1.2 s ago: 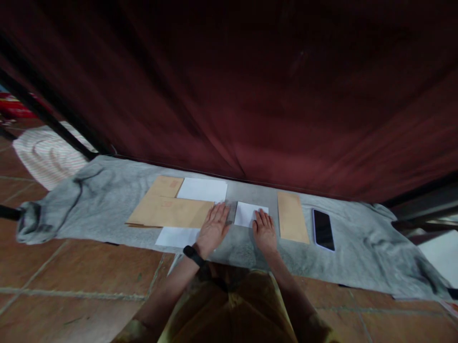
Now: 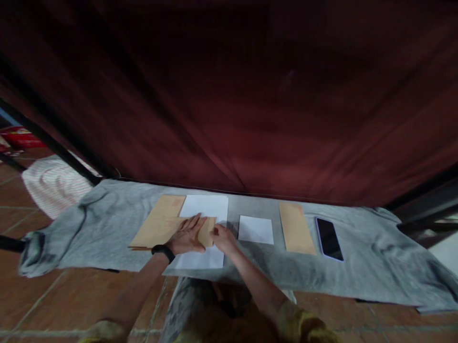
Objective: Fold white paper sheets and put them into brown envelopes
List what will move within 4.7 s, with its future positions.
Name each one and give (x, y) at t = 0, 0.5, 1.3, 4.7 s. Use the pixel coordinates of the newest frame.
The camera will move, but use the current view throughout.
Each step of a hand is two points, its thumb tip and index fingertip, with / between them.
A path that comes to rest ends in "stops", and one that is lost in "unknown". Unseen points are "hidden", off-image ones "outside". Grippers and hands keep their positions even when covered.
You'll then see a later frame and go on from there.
brown envelope: (186, 231) (191, 229) (206, 238) (216, 245)
left hand: (202, 251)/(205, 218) (205, 251)/(207, 216) (217, 266)/(225, 225) (212, 258)/(229, 232)
right hand: (212, 232)/(211, 231) (217, 231)/(218, 232) (231, 243)/(230, 243) (231, 246)/(228, 243)

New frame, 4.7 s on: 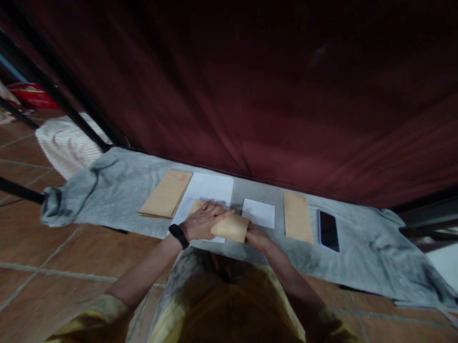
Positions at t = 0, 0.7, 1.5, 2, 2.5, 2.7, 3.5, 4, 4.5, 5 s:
folded white paper: (258, 212) (258, 212) (258, 212) (258, 212) (258, 212) (258, 212) (258, 212) (259, 213) (257, 210) (248, 210)
brown envelope: (220, 222) (209, 208) (204, 210) stops
left hand: (215, 233)/(234, 212) (202, 226)/(215, 198) (254, 236)/(256, 216) (254, 236)/(254, 217) (256, 237)/(253, 220) (256, 237)/(252, 220) (254, 236)/(252, 220) (253, 236)/(253, 219) (236, 235)/(236, 210) (214, 229)/(222, 197)
right hand: (234, 225)/(231, 222) (254, 223)/(253, 212) (266, 223)/(266, 212) (253, 213)/(253, 203) (261, 217)/(265, 206) (262, 217)/(266, 207) (271, 217)/(276, 210) (271, 218)/(270, 216) (268, 216)/(266, 214) (260, 212)/(255, 209)

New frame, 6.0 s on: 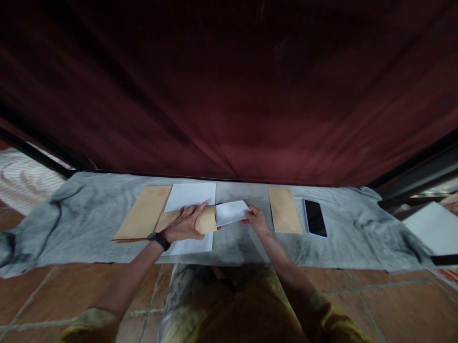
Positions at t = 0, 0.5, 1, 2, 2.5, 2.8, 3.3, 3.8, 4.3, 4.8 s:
brown envelope: (186, 222) (187, 222) (194, 222) (203, 224) (207, 218) (228, 199) (237, 201) (239, 207) stops
left hand: (201, 237)/(206, 202) (203, 238)/(207, 202) (206, 238)/(212, 205) (212, 238)/(220, 208) (216, 234)/(225, 207) (229, 227)/(217, 204) (244, 233)/(237, 219) (237, 233)/(235, 218) (232, 233)/(232, 220) (233, 237)/(235, 227)
right hand: (243, 211)/(242, 210) (242, 214)/(240, 215) (237, 221)/(235, 223) (230, 227)/(230, 226) (232, 226)/(231, 229) (242, 220)/(239, 224) (245, 225)/(243, 229) (246, 234)/(243, 236) (249, 230)/(246, 223) (247, 230)/(244, 226)

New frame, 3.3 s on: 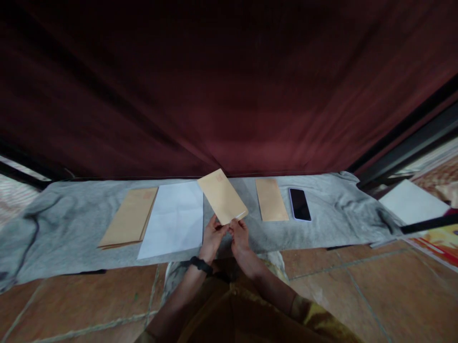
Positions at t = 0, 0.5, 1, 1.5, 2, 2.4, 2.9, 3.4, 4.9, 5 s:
left hand: (231, 225)/(225, 213) (225, 226)/(223, 213) (221, 228)/(220, 215) (221, 231)/(224, 221) (221, 233)/(225, 224) (220, 232)/(226, 222) (226, 235)/(232, 223) (234, 238)/(235, 225) (230, 241)/(227, 225) (230, 240)/(226, 225)
right hand: (232, 219)/(231, 222) (234, 226)/(232, 229) (237, 222)/(234, 216) (236, 224)/(232, 220) (235, 226)/(232, 221) (237, 222)/(234, 221) (237, 220)/(234, 221) (238, 221)/(234, 221) (232, 236)/(229, 222) (234, 235)/(232, 222)

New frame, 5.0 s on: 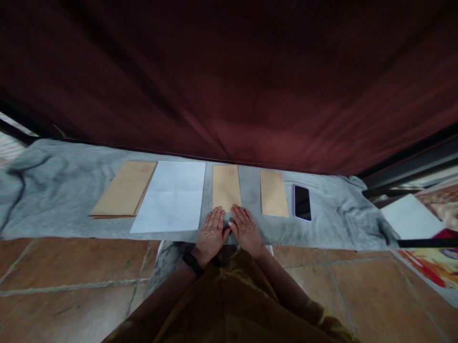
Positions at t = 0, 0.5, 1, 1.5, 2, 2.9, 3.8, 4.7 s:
left hand: (227, 228)/(225, 212) (227, 228)/(221, 211) (222, 231)/(222, 216) (227, 228)/(221, 211) (231, 223)/(228, 208) (228, 203)/(226, 191) (220, 206)/(220, 194) (231, 223)/(231, 209)
right hand: (231, 224)/(231, 210) (238, 223)/(239, 209) (204, 205)/(206, 191) (219, 202)/(220, 189) (236, 206)/(234, 196) (237, 206)/(233, 196) (236, 206)/(231, 197) (234, 213)/(227, 204)

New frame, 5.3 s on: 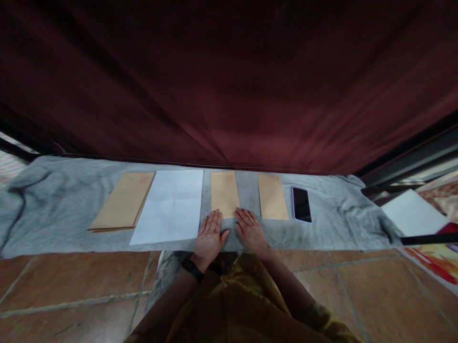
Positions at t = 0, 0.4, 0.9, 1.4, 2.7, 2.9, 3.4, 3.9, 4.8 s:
brown envelope: (225, 193) (225, 193) (225, 193) (225, 193) (225, 193) (225, 194) (228, 190) (233, 189) (231, 196)
left hand: (227, 231)/(222, 215) (227, 231)/(220, 212) (226, 231)/(222, 212) (227, 231)/(221, 212) (221, 222)/(216, 208) (219, 216)/(212, 203) (223, 209)/(222, 200) (242, 217)/(240, 205) (222, 217)/(219, 206)
right hand: (238, 225)/(234, 213) (232, 230)/(230, 215) (233, 229)/(232, 215) (233, 228)/(232, 215) (235, 228)/(234, 214) (235, 228)/(234, 214) (234, 222)/(234, 209) (233, 216)/(228, 214) (238, 225)/(234, 226)

